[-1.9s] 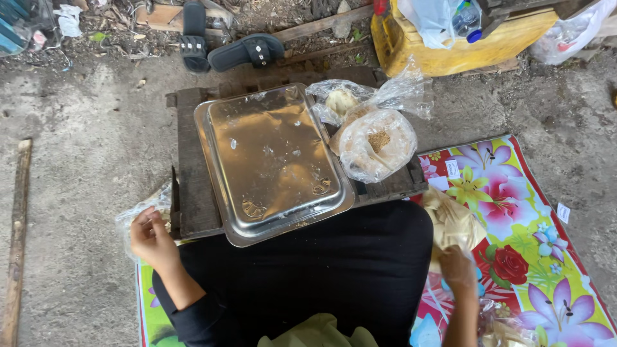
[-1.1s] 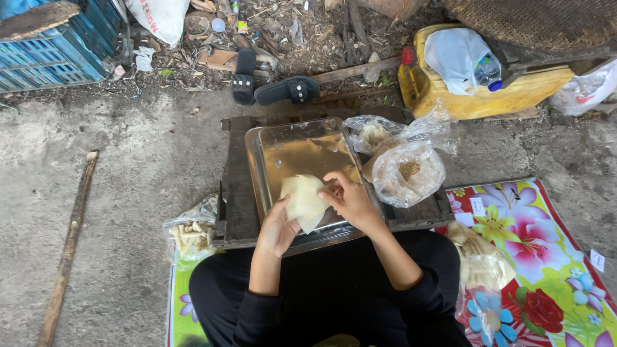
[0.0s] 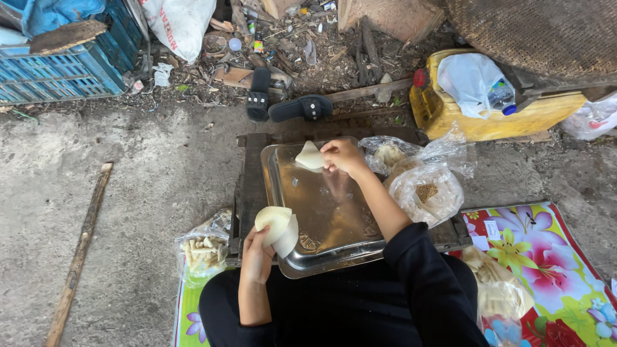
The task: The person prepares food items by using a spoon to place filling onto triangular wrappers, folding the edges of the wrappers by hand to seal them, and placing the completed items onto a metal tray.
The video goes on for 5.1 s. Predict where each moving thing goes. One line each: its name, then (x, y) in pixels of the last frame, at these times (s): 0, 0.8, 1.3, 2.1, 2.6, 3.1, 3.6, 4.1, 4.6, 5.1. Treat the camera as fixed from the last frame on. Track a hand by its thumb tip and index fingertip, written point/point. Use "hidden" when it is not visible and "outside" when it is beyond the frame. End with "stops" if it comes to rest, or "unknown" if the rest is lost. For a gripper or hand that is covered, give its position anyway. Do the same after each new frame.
pale triangular wrapper: hidden hidden (282, 220) (319, 176) stops
pale triangular wrapper: hidden hidden hidden hidden hidden hidden (299, 207) (321, 187) stops
left hand: (264, 227)/(272, 217) (270, 229)/(278, 220) (264, 228)/(277, 222) (275, 228)/(279, 220) (275, 230)/(278, 221) (270, 228)/(278, 221) (271, 228)/(280, 222) stops
right hand: (325, 156)/(323, 151) (320, 166)/(327, 159) (292, 210)/(290, 206) (330, 175)/(330, 167) (330, 169)/(331, 168) (323, 187)/(330, 167) (310, 202)/(313, 201) (331, 193)/(335, 183) (311, 214)/(312, 193) (329, 202)/(330, 200)

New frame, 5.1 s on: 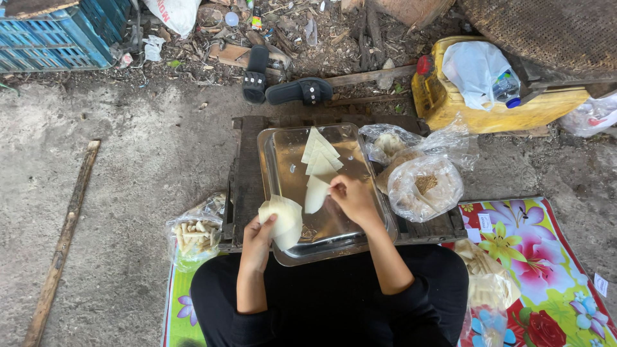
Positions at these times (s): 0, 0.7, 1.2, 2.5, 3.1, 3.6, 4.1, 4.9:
stack of triangular wrappers: (281, 220) (281, 219) (284, 220) (284, 223) (283, 224) (285, 225) (294, 232) (281, 221)
pale triangular wrapper: hidden hidden (290, 212) (327, 201) (330, 207) stops
pale triangular wrapper: hidden hidden hidden hidden hidden hidden (299, 227) (331, 220)
left hand: (273, 216)/(280, 211) (273, 216)/(280, 210) (271, 216)/(282, 211) (271, 216)/(281, 211) (271, 216)/(281, 211) (274, 218)/(284, 215) (280, 223)/(294, 221) (271, 219)/(280, 212)
right hand: (329, 190)/(330, 188) (341, 191)/(341, 187) (305, 215)/(306, 207) (339, 206)/(346, 208) (341, 208)/(347, 208) (341, 213)/(355, 188) (310, 227)/(314, 213) (347, 222)/(354, 225)

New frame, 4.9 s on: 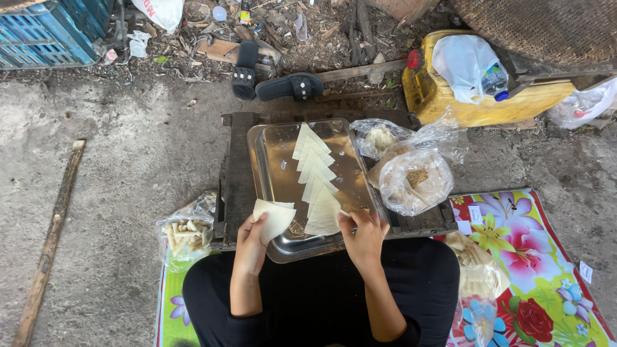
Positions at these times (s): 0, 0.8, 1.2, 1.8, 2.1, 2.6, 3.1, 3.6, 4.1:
stack of triangular wrappers: (273, 218) (275, 219) (290, 226) (322, 231) (322, 232) (397, 255) hidden hidden hidden
left hand: (263, 216)/(272, 208) (266, 218)/(274, 210) (283, 224)/(293, 217) (318, 229)/(323, 224) (319, 232)/(324, 226) (353, 256)/(359, 240) (324, 231)/(329, 222) (310, 222)/(316, 214) (308, 218)/(313, 207)
right hand: (339, 217)/(346, 220) (338, 221)/(349, 220) (343, 215)/(348, 215) (349, 225)/(356, 215) (343, 232)/(350, 214) (411, 257)/(411, 252) (503, 275)/(519, 267) (381, 134)/(380, 133) (389, 140)/(380, 135)

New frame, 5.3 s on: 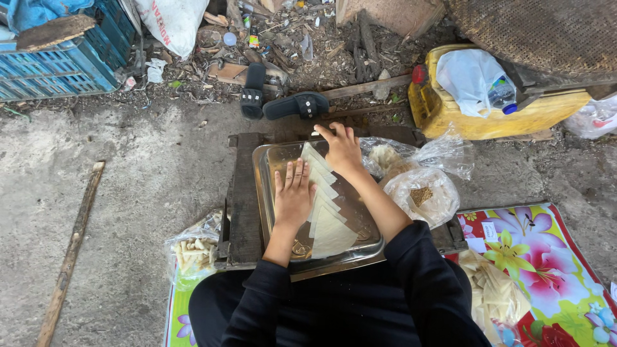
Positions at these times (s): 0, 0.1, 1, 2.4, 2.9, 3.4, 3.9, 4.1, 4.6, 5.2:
left hand: (316, 185)/(306, 163) (315, 185)/(305, 163) (316, 184)/(306, 163) (306, 186)/(307, 176) stops
right hand: (334, 151)/(317, 127) (335, 151)/(319, 127) (326, 163)/(307, 150) (338, 173)/(313, 158) (337, 169)/(314, 149) (341, 169)/(316, 152) (341, 183)/(316, 166) (338, 190)/(320, 174) (341, 192)/(317, 172) (342, 183)/(321, 166)

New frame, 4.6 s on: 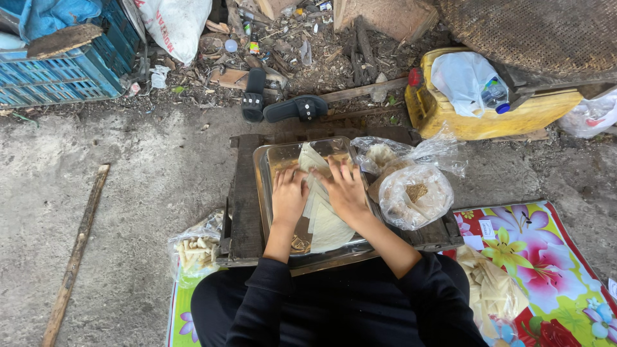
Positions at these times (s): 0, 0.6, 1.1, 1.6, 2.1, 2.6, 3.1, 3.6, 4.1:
left hand: (305, 183)/(305, 174) (305, 184)/(304, 174) (303, 182)/(301, 178) (303, 183)/(301, 181) (304, 185)/(302, 182) (304, 184)/(301, 181) (308, 184)/(306, 179) (310, 209)/(308, 197) (309, 208)/(306, 197)
right hand: (337, 190)/(314, 170) (338, 181)/(318, 164) (336, 186)/(318, 164) (333, 185)/(310, 163) (339, 183)/(315, 167) (334, 183)/(313, 170) (344, 202)/(322, 190) (351, 201)/(328, 180) (339, 191)/(317, 178)

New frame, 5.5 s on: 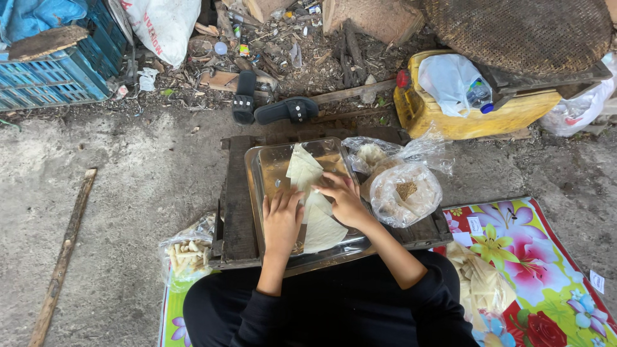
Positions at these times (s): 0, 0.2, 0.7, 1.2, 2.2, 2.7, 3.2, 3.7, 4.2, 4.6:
left hand: (302, 208)/(300, 194) (303, 210)/(310, 197) (303, 212)/(309, 204) (305, 212)/(310, 207) (304, 210)/(304, 185) (304, 211)/(308, 199) (303, 211)/(306, 203) (306, 210)/(302, 200) (312, 222)/(307, 215) (311, 220)/(304, 215)
right hand: (339, 204)/(313, 189) (339, 205)/(315, 191) (338, 200)/(320, 175) (332, 200)/(317, 182) (343, 197)/(326, 174) (337, 212)/(314, 197) (335, 207)/(313, 194) (343, 221)/(320, 205) (334, 225)/(317, 208) (342, 218)/(324, 197)

